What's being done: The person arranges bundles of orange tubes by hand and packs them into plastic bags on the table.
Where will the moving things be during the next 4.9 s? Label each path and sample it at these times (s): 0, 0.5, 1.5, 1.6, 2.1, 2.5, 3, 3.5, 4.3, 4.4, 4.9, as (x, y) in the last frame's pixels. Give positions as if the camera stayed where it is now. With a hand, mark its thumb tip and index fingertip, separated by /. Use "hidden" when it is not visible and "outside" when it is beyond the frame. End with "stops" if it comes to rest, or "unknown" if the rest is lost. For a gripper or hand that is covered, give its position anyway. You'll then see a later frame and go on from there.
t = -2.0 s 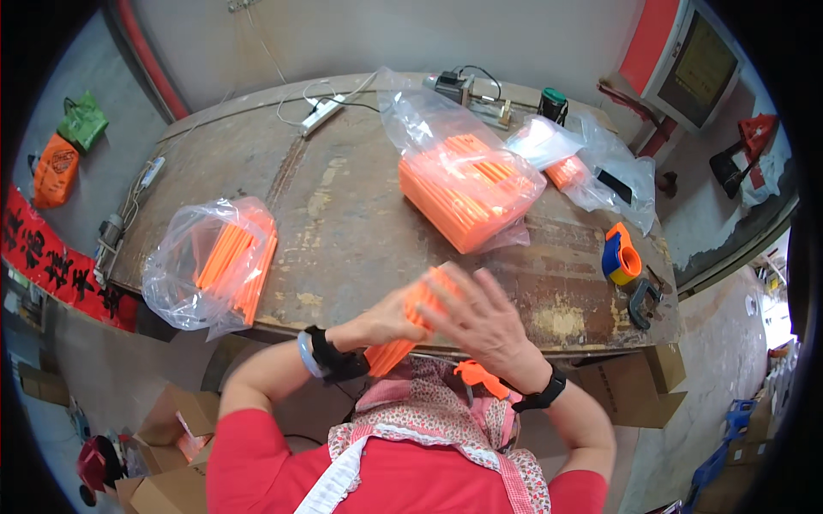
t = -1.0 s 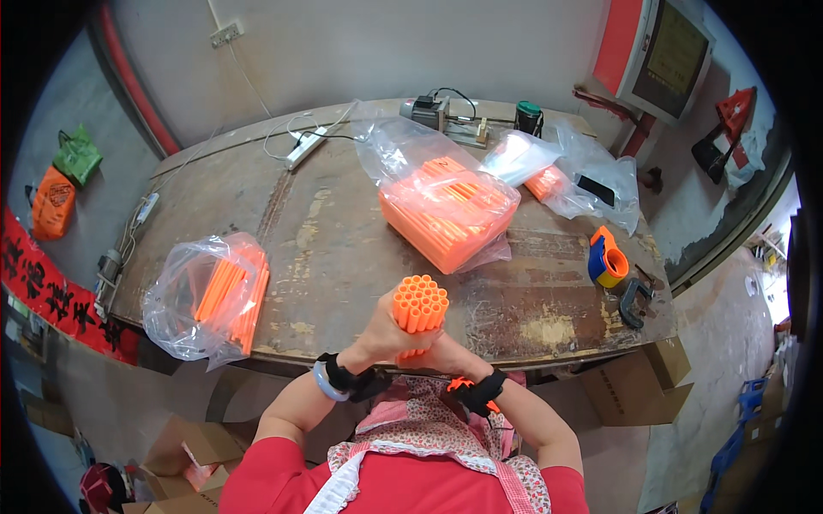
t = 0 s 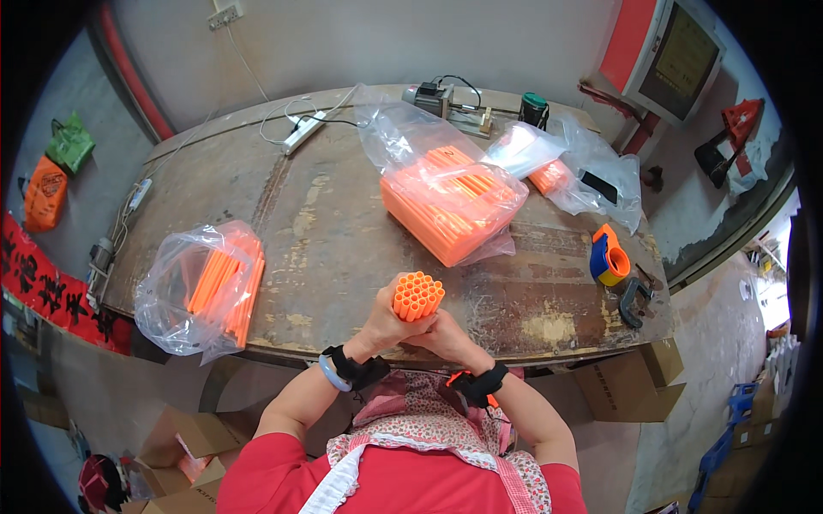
bundle of orange tubes: (417, 298) (416, 297) (420, 296) (423, 297) (432, 299) (423, 302) (425, 302) (252, 257) (324, 253) (350, 265) (351, 262)
left hand: (435, 319)/(426, 289) (435, 317)/(425, 288) (439, 316)/(427, 286) (440, 315)/(432, 294) (445, 319)/(440, 289) (434, 320)/(429, 291) (438, 322)/(436, 288) (296, 268)/(282, 237) (302, 225)/(306, 216) (337, 234)/(336, 226) (333, 233)/(332, 231)
right hand: (401, 339)/(403, 307) (403, 338)/(404, 307) (405, 337)/(406, 320) (406, 337)/(406, 318) (424, 319)/(433, 265) (416, 314)/(431, 257) (416, 313)/(430, 257) (443, 330)/(457, 272) (423, 266)/(396, 258) (436, 289)/(411, 278) (473, 408)/(484, 390)

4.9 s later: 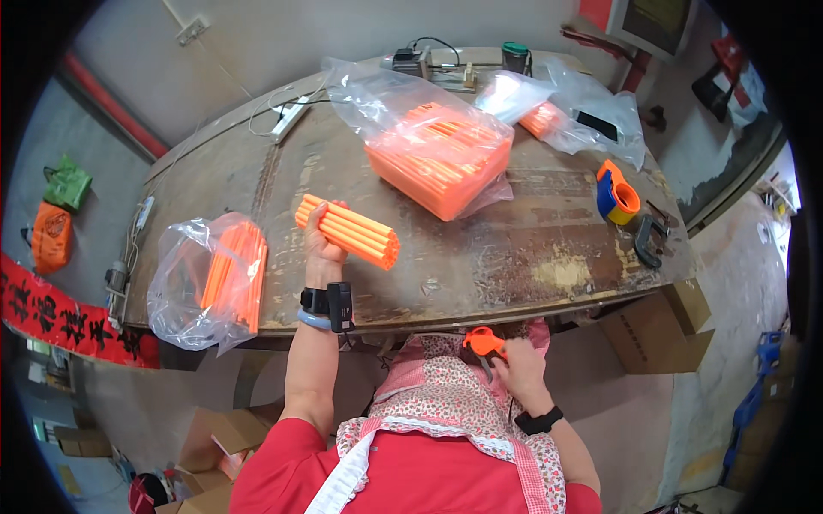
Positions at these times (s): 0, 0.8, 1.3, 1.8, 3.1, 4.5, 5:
bundle of orange tubes: (348, 231) (339, 247) (368, 229) (407, 217) hidden hidden hidden
orange-handled metal tool: (484, 343) (484, 378) (511, 358) (506, 369) (487, 370) stops
left hand: (325, 205)/(325, 204) (317, 225)/(319, 225) (357, 206)/(358, 201) (436, 226)/(435, 196) (262, 242)/(257, 237) (470, 135)/(486, 131) (463, 140)/(477, 132)
right hand: (493, 367)/(503, 347) (501, 398)/(490, 383) (502, 385)/(503, 364) (511, 400)/(505, 369) (495, 400)/(484, 369) (491, 392)/(479, 369) (491, 393)/(481, 368)

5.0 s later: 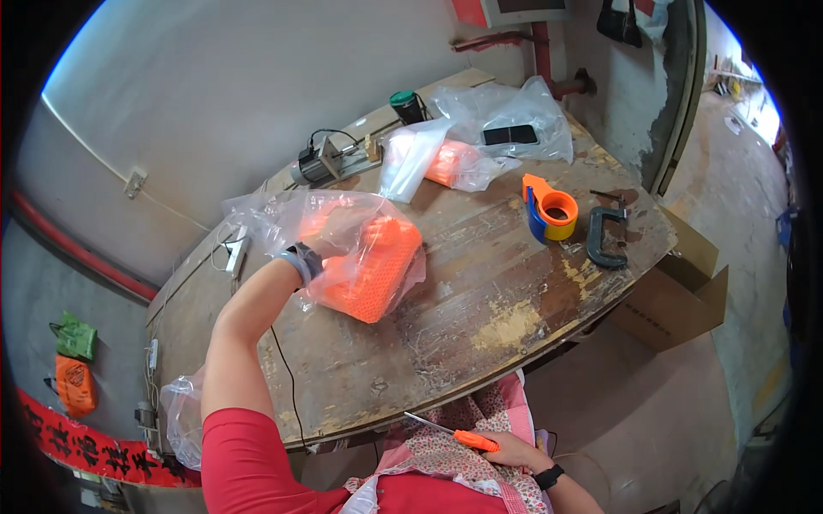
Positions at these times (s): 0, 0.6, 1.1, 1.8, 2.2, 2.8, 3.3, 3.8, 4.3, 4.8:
bundle of orange tubes: hidden (275, 285) (297, 360) (467, 461) (459, 460) (380, 411) (302, 348) (302, 342) (310, 344) (272, 347)
orange-handled metal tool: (464, 437) (473, 430) (504, 439) (403, 361) (413, 364) (446, 322) (463, 449) (462, 427) (480, 426) (464, 443)
left hand: (368, 233)/(378, 219) (284, 297)/(271, 264) (324, 367)/(332, 357) (479, 451)/(496, 428) (445, 470)/(483, 452) (366, 401)/(377, 359) (271, 337)/(275, 328) (270, 332)/(275, 322) (327, 343)/(319, 317) (248, 327)/(249, 310)
right hand: (483, 456)/(467, 435) (484, 458)/(475, 438) (505, 469)/(500, 452) (434, 397)/(425, 373) (436, 402)/(436, 383) (457, 369)/(463, 347) (471, 469)/(464, 444) (470, 458)/(461, 432) (488, 456)/(484, 435) (472, 470)/(465, 447)

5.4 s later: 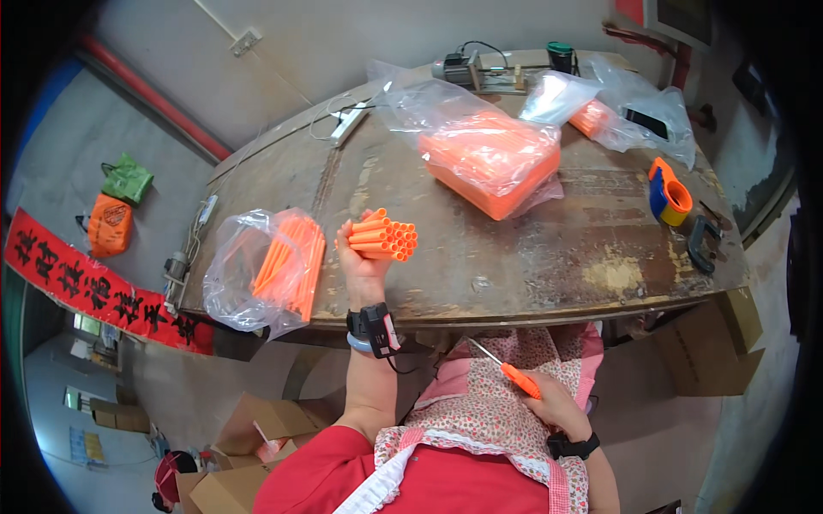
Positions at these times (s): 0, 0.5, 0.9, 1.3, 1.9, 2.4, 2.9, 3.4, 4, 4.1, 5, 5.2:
bundle of orange tubes: (382, 238) (365, 244) (371, 245) (384, 255) (388, 264) (380, 259) (383, 261) (381, 262) (378, 259) (379, 258) (374, 263) (389, 266)
orange-handled metal tool: (511, 373) (504, 373) (499, 374) hidden hidden hidden (548, 342) stops
left hand: (346, 222)/(356, 217) (341, 228)/(345, 241) (341, 235)/(355, 228) (351, 238)/(364, 231) (362, 244)/(370, 241) (348, 244)/(357, 239) (354, 247)/(360, 244) (348, 248)/(355, 244) (354, 250)/(373, 239) (354, 251)/(374, 240) (341, 250)/(348, 244) (358, 250)/(362, 248)

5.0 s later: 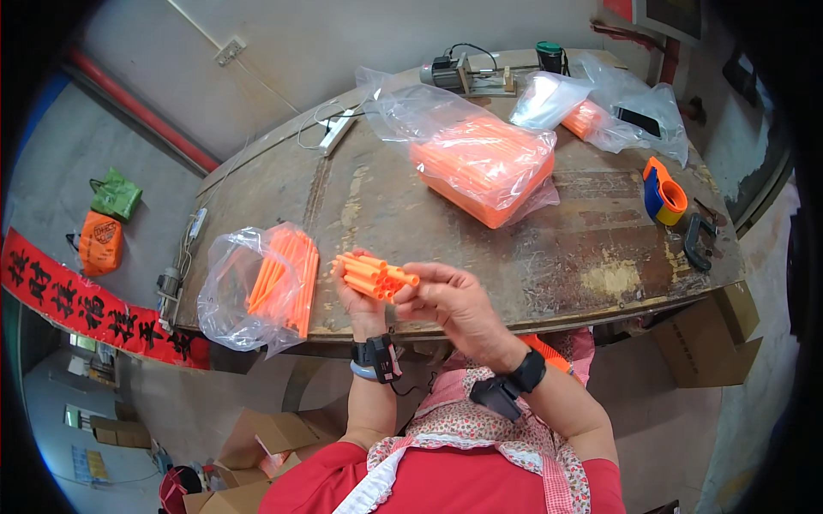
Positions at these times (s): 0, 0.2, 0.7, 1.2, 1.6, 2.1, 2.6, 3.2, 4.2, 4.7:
left hand: (338, 263)/(345, 257) (354, 262)/(358, 259) (346, 256)/(357, 247) (344, 256)/(354, 247) (347, 258)/(358, 248) (349, 257)/(358, 252) (343, 252)/(353, 248) (347, 254)/(359, 249) (343, 261)/(355, 255) (351, 260)/(363, 254)
right hand: (422, 282)/(403, 270) (416, 274)/(412, 261) (472, 275)/(467, 284) (482, 290)/(474, 294) (457, 307)/(458, 308) (406, 338)/(427, 335) (465, 298)/(466, 326) (451, 285)/(445, 303) (428, 280)/(431, 263) (452, 264)/(457, 252)

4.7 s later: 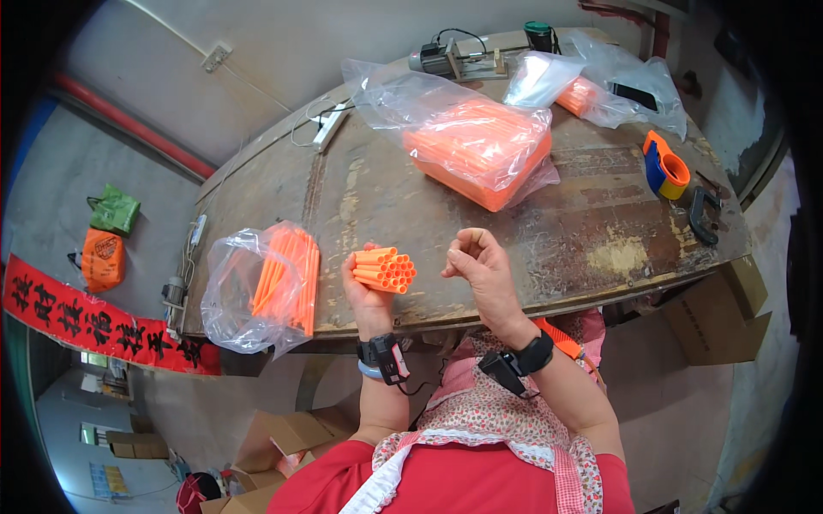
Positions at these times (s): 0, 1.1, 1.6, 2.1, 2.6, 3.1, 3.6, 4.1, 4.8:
bundle of orange tubes: (383, 270) (391, 272) (355, 263) (388, 263) (416, 250) (415, 255) (406, 256) (231, 301) hidden
orange-handled metal tool: (557, 338) (557, 338) hidden hidden hidden hidden hidden (525, 331) (542, 332)
left hand: (351, 255)/(362, 247) (361, 253)/(367, 249) (384, 259)/(365, 246) (404, 266)/(376, 246) (444, 259)/(416, 243) (448, 268)/(423, 250) (435, 264)/(413, 252) (238, 302)/(232, 281) (277, 293)/(266, 294)
right hand: (453, 250)/(458, 238) (429, 266)/(424, 263) (474, 286)/(469, 285) (481, 300)/(476, 298) (433, 277)/(430, 236) (432, 281)/(425, 249) (436, 289)/(427, 253) (539, 356)/(538, 341) (558, 353)/(566, 339)

